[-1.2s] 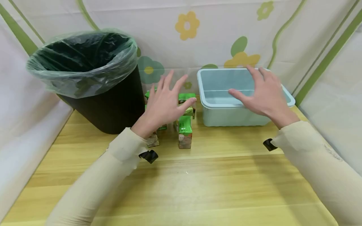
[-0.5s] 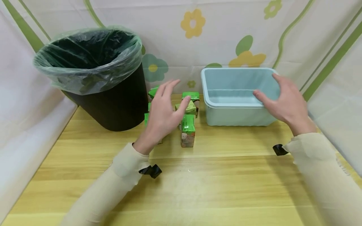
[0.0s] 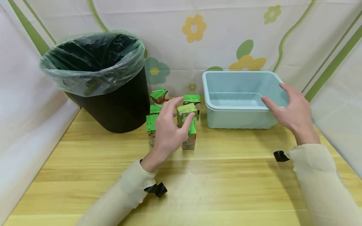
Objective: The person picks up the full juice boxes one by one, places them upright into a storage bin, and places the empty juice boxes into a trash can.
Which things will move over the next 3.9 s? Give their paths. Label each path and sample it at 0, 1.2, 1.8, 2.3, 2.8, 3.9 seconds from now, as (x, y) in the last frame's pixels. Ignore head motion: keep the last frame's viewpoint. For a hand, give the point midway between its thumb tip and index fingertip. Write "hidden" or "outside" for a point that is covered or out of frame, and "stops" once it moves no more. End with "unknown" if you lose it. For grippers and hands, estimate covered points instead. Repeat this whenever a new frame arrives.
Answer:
green and red juice box: (190, 136) (190, 130) (188, 129) (190, 128) stops
left hand: (188, 105) (196, 129) (192, 130) (191, 129) (192, 127) (191, 121)

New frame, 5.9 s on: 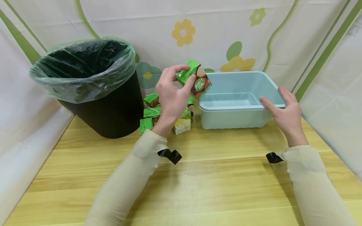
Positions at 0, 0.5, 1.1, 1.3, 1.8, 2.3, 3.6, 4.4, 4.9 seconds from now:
green and red juice box: (197, 80) (209, 77) (217, 82) (220, 84) (224, 90) (223, 98) (224, 101) (218, 101) (218, 101)
left hand: (192, 70) (209, 70) (218, 73) (222, 74) (226, 81) (224, 90) (223, 96) (216, 81) (193, 82)

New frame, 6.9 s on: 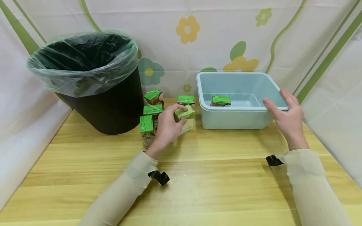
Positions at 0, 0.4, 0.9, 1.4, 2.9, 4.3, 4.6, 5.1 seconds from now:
pale yellow-green juice box: (186, 119) (186, 119) (186, 117) (185, 113) (186, 88) (212, 69) (217, 69) (225, 73)
left hand: (187, 115) (187, 115) (187, 112) (186, 108) (183, 80) (210, 61) (215, 62) (224, 68)

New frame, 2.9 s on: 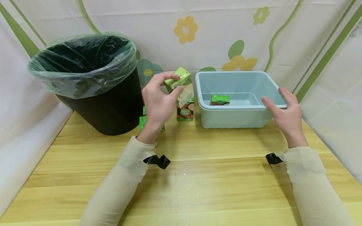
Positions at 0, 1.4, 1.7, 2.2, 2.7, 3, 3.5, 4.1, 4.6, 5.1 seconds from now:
pale yellow-green juice box: (182, 87) (209, 68) (214, 69) (222, 72) (227, 80) (228, 83) (227, 88) (226, 92) (222, 92) (214, 93)
left hand: (181, 80) (208, 60) (213, 61) (222, 67) (229, 75) (230, 79) (227, 84) (223, 89) (222, 85) (223, 74)

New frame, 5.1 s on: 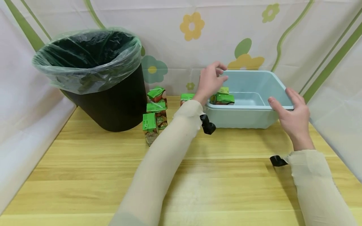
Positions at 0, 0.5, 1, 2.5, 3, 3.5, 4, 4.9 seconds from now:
green and red juice box: (186, 99) (186, 99) (186, 99) (186, 99) (192, 107) (191, 107) (187, 100) (194, 67)
left hand: (229, 73) (217, 64) (199, 66) (190, 97) (191, 101) (191, 100) (188, 91) (191, 54)

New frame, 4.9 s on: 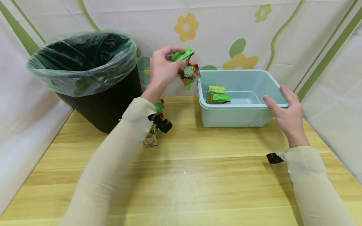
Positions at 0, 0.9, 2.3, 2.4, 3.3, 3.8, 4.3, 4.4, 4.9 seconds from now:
green and red juice box: (188, 67) (226, 70) (240, 94) (241, 95) (240, 98) stops
left hand: (186, 55) (226, 59) (245, 87) (245, 89) (241, 91) (243, 81) (225, 73) (218, 72) (184, 64)

